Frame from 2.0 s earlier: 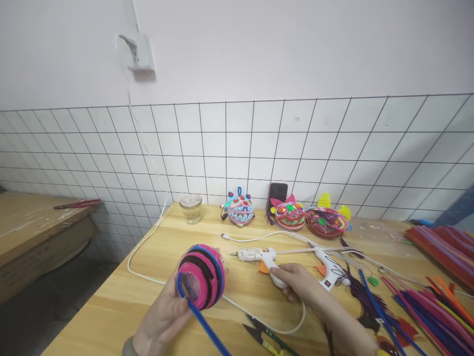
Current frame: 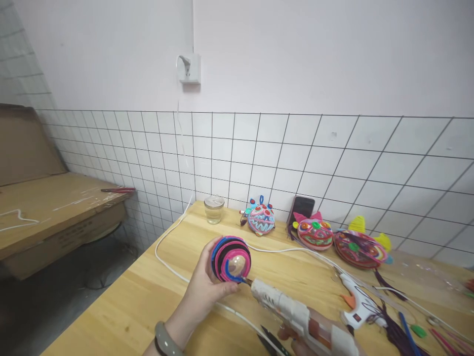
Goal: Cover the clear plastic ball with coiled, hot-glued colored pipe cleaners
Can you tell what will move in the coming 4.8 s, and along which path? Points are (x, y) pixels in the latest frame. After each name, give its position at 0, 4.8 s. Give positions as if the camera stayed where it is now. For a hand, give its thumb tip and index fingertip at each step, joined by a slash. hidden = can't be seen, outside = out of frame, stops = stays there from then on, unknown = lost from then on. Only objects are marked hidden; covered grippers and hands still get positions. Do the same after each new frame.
blue pipe cleaner: (241, 281) (253, 302)
left hand: (238, 285)/(221, 239) (222, 258)/(216, 236)

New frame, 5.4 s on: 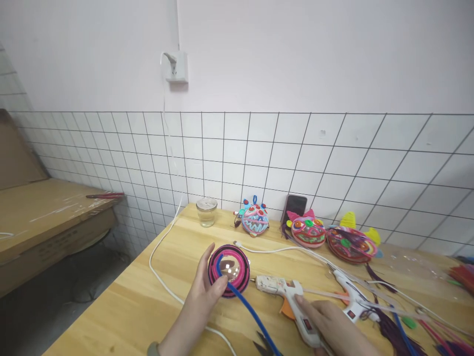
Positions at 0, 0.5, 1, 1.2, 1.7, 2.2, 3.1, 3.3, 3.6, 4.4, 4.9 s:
plastic ball wrapped in striped pipe cleaners: (229, 270) (244, 284) (250, 292) (252, 296) (256, 307) (256, 313) (260, 306) (258, 307) (260, 306) (255, 306) (256, 310)
blue pipe cleaner: (252, 312) (268, 324) (270, 322) (271, 322) (272, 325) (272, 329) (273, 328) (271, 329) (270, 329) (269, 330) (271, 333)
left hand: (224, 269)/(215, 245) (243, 285)/(236, 264) (250, 293)/(244, 268) (251, 295)/(247, 271) (253, 303)/(253, 277) (249, 303)/(245, 271) (279, 348)/(267, 285) (274, 345)/(253, 275) (277, 336)/(263, 283) (260, 323)/(257, 284) (259, 324)/(250, 284)

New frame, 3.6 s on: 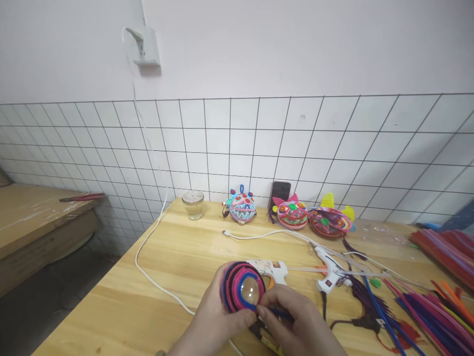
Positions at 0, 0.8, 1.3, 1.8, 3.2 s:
left hand: (258, 314)/(247, 267) (245, 304)/(242, 270) (244, 306)/(236, 270) (247, 300)/(241, 271) (249, 297)/(246, 270)
right hand: (260, 307)/(260, 319) (259, 310)/(253, 318) (262, 312)/(258, 318) (263, 315)/(256, 319) (258, 317)/(258, 326)

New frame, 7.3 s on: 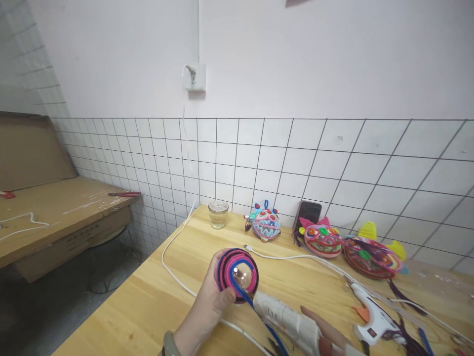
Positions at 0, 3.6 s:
blue pipe cleaner: (256, 309) (257, 319)

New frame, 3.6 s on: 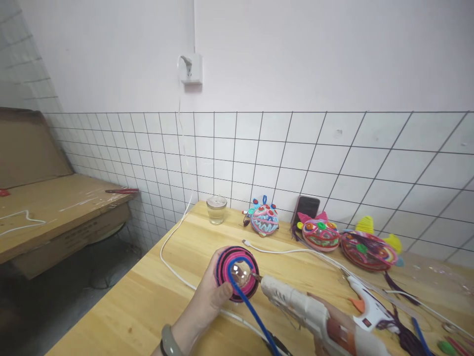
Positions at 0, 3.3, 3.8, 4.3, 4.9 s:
white hot glue gun with orange trigger: hidden hidden hidden (319, 281) (305, 295)
left hand: (230, 284)/(236, 249) (231, 284)/(238, 251) (231, 288)/(237, 251) (225, 266)/(233, 249) (240, 270)/(241, 255)

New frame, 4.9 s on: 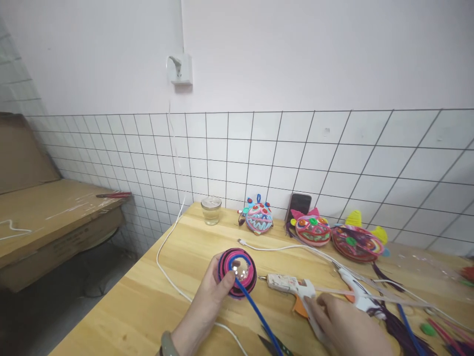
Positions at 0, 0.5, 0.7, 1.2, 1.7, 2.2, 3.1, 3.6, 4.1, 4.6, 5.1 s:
plastic ball wrapped in striped pipe cleaners: (237, 272) (256, 292) (259, 293) (260, 298) (262, 304) (264, 311) (266, 320) (267, 315) (266, 308) (263, 305) (262, 303)
blue pipe cleaner: (256, 310) (268, 323) (272, 319) (275, 323) (278, 320) (278, 325) (281, 335) (279, 333) (278, 328) (276, 325) (275, 324)
left hand: (234, 270)/(236, 255) (251, 291)/(248, 270) (259, 301)/(255, 270) (265, 307)/(258, 273) (266, 315)/(262, 278) (268, 322)/(266, 284) (269, 328)/(266, 293) (277, 345)/(268, 286) (281, 340)/(269, 285) (277, 324)/(266, 284) (271, 317)/(256, 274)
right hand: (301, 295)/(317, 319) (274, 328)/(270, 332) (275, 329)/(271, 338) (285, 332)/(275, 333) (294, 321)/(285, 327) (291, 321)/(286, 329) (288, 333)/(283, 342) (286, 335)/(282, 346) (285, 330)/(281, 344) (280, 327)/(274, 340) (280, 327)/(274, 341)

